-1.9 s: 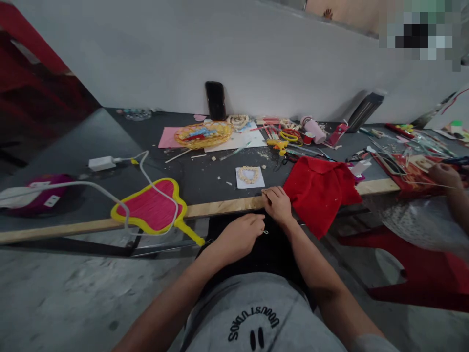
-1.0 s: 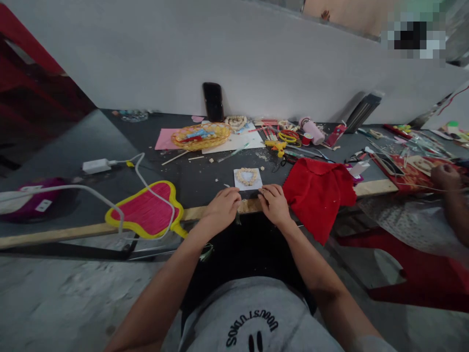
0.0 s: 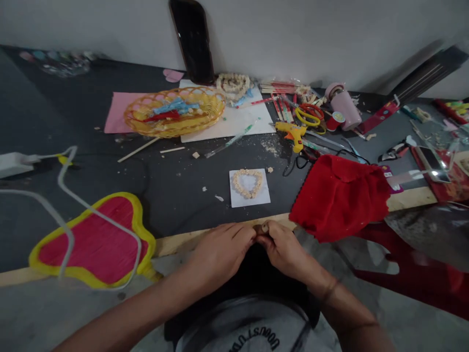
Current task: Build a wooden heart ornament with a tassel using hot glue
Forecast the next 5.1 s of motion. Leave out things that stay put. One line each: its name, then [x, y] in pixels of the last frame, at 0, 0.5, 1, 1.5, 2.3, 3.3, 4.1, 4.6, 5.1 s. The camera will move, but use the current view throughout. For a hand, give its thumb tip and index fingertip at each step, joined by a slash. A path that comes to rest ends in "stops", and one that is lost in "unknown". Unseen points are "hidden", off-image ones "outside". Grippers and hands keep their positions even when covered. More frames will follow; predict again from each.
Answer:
left hand: [248, 239]/[250, 245] [247, 231]/[250, 239] [244, 229]/[249, 236] [244, 229]/[253, 231] [237, 230]/[248, 229] [235, 205]/[247, 199] [233, 203]/[247, 201] [231, 206]/[247, 201] [230, 207]/[246, 201]
right hand: [260, 235]/[260, 243] [261, 228]/[258, 236] [262, 222]/[257, 230] [262, 221]/[256, 227] [259, 221]/[255, 227] [260, 210]/[256, 211] stops

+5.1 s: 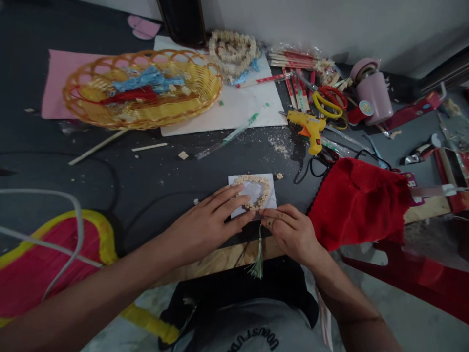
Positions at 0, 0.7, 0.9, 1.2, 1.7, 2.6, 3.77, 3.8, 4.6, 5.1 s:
left hand: [230, 222]/[250, 216] [233, 222]/[252, 215] [233, 222]/[251, 215] [234, 221]/[251, 215] [236, 220]/[251, 214] [241, 221]/[247, 213] [240, 221]/[249, 214] stops
right hand: [268, 225]/[261, 229] [267, 225]/[260, 228] [267, 226]/[261, 227] [268, 225]/[263, 230] [270, 222]/[264, 226] [265, 211]/[257, 206] [262, 208]/[258, 202] stops

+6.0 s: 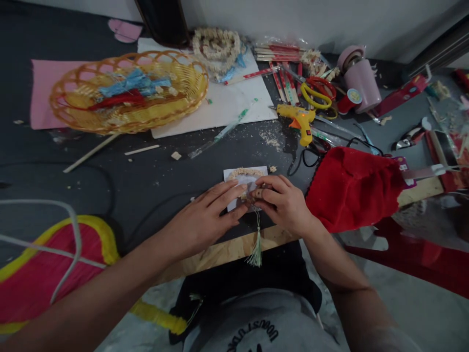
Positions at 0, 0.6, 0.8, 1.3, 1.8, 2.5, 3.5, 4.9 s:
left hand: [230, 214]/[247, 207] [228, 208]/[229, 207] [228, 204]/[229, 204] [228, 202]/[230, 200] [246, 225]/[253, 211] [256, 244]/[253, 243] [240, 227]/[239, 227] [245, 204]/[247, 200]
right hand: [256, 200]/[256, 201] [257, 199]/[252, 197] [258, 200]/[253, 195] [272, 202]/[270, 207] [264, 216]/[265, 222] [264, 243]/[260, 247] [262, 213]/[259, 209] [268, 215]/[260, 212]

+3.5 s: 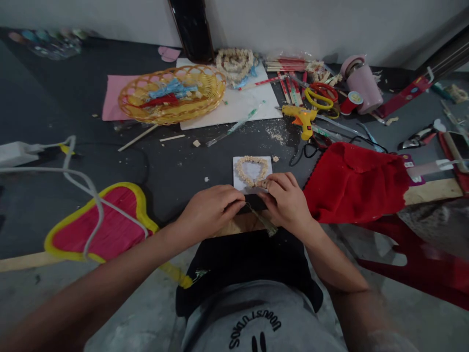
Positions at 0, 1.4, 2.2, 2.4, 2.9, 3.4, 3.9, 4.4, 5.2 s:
pale green tassel: [265, 222] [264, 222] [264, 222] [264, 222] [264, 222] [252, 207] [254, 202] [256, 198] [254, 204]
small wooden bead: hidden [255, 183] [248, 182] [245, 182] [235, 181] [229, 196] [247, 202] stops
left hand: [242, 203]/[242, 205] [248, 184]/[250, 183] [243, 189]/[244, 189] [241, 188]/[243, 189] [235, 186]/[235, 182] [238, 199]/[235, 194] [259, 206]/[251, 200] [253, 203]/[252, 199] [257, 204]/[253, 216]
right hand: [262, 192]/[260, 189] [268, 196]/[261, 193] [251, 190]/[251, 191] [256, 190]/[256, 192] [261, 196]/[258, 197] [245, 201]/[242, 205] [256, 206]/[250, 211] [263, 203]/[256, 206] [255, 210]/[253, 209]

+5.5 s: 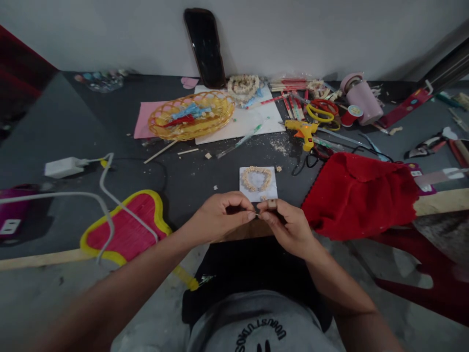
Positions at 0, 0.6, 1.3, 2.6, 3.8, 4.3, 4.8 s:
left hand: [256, 213]/[253, 219] [254, 215]/[257, 218] [249, 206]/[253, 206] [259, 213]/[258, 207] [260, 213]/[258, 207] [260, 214]/[256, 203] [260, 214]/[256, 203]
right hand: [264, 215]/[256, 212] [262, 217]/[259, 221] [269, 211]/[266, 216] [262, 212]/[261, 217] stops

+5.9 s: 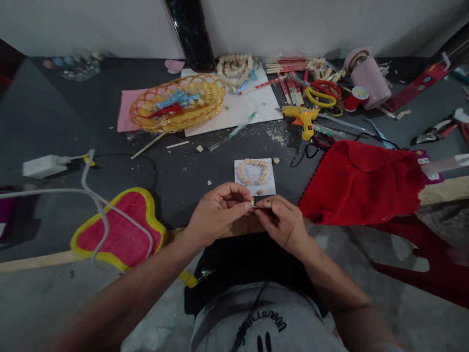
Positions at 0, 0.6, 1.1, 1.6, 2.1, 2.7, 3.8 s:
pale green tassel: [256, 207] [256, 204] [260, 201] [261, 200] [260, 199] [270, 211] [236, 206]
small wooden bead: [252, 202] [251, 199] [258, 199] [258, 199] [258, 197] [257, 191] [239, 185]
yellow hot glue gun: [303, 116] [303, 116] [303, 116] [303, 116] [303, 116] [303, 116] [314, 104]
left hand: [254, 206]/[248, 196] [254, 202]/[248, 189] [257, 203]/[254, 189] [259, 202]/[256, 187] [260, 202]/[256, 185] [258, 194]/[249, 175] [241, 188]/[235, 173]
right hand: [258, 210]/[256, 212] [258, 214]/[253, 208] [262, 205]/[259, 204] [262, 203]/[261, 204] [261, 201]/[261, 204] [279, 197]/[275, 196] [312, 119]/[320, 111]

